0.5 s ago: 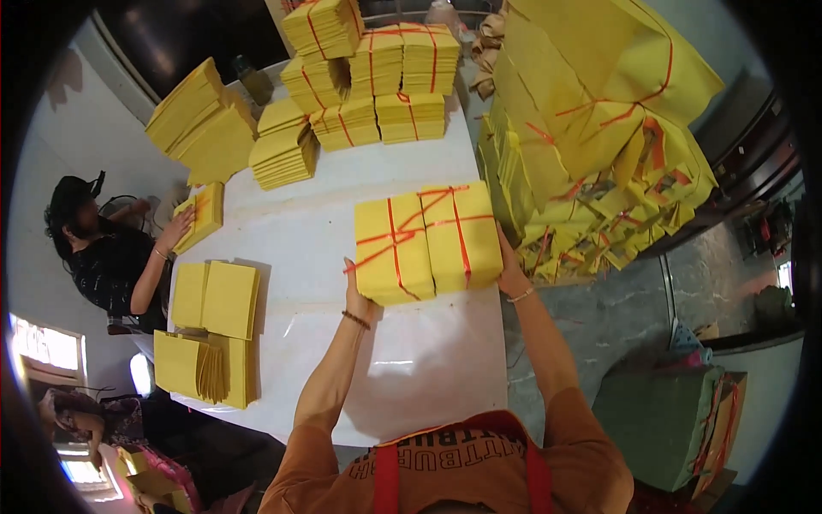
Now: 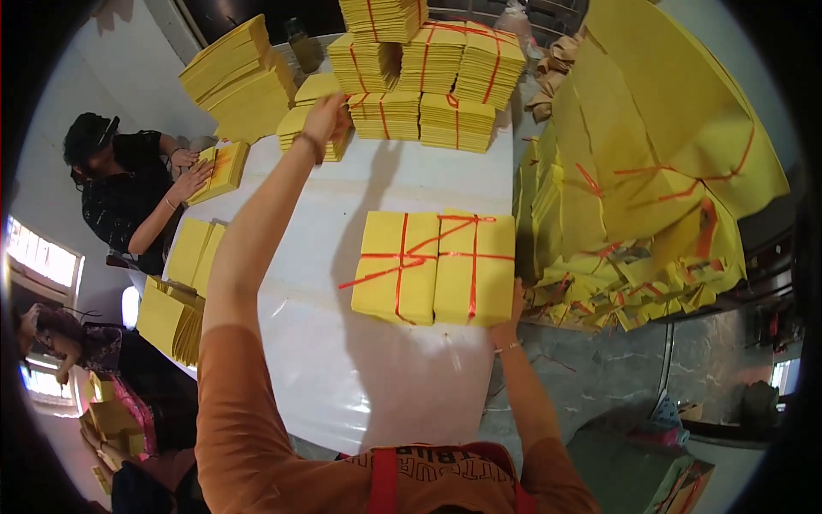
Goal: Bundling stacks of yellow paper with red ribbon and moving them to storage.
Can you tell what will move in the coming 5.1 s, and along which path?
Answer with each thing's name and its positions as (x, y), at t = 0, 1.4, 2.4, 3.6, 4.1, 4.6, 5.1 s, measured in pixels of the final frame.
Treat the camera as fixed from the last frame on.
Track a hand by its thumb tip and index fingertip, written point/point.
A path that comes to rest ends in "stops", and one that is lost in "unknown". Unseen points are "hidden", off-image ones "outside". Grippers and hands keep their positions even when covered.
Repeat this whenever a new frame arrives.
pair of ribbon-tied yellow paper bundles: (434, 267) (421, 286) stops
ribbon-tied yellow paper bundle: (383, 15) (369, 142) (335, 251) (346, 387) (325, 380) (299, 369) (299, 369)
left hand: (343, 92)/(344, 97) (346, 199)/(351, 196) (307, 213)/(332, 210) (295, 402)/(310, 383) (268, 121)/(280, 118) (332, 47)/(334, 56) (313, 50)/(331, 54)
right hand: (501, 285)/(499, 273) (425, 130)/(443, 110) (552, 278)/(543, 264) (485, 194)/(472, 190) (541, 71)/(523, 79) (525, 61)/(505, 65) (533, 58)/(510, 57)

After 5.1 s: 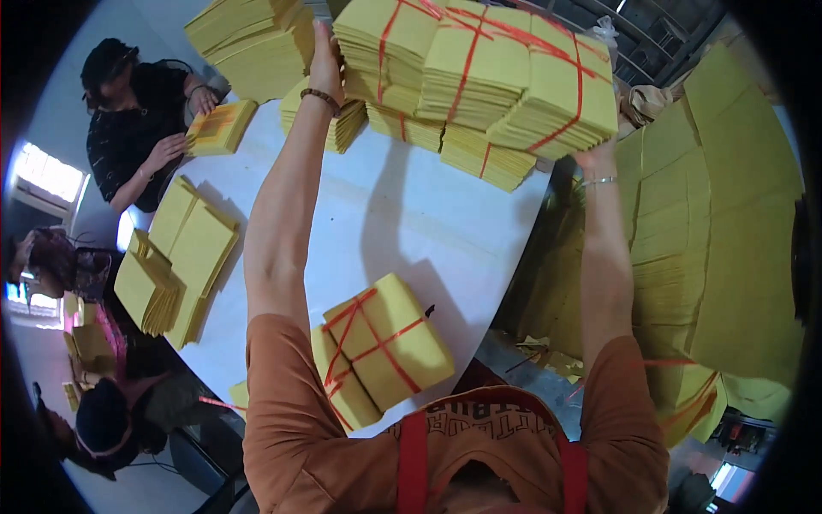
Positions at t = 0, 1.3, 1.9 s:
three ribbon-tied yellow paper bundles: (473, 72) (324, 349) (321, 374)
left hand: (324, 28)/(354, 31) (170, 371)/(186, 346) (217, 427)/(220, 402)
right hand: (607, 104)/(579, 92) (558, 250)/(520, 233) (493, 278)/(463, 271)

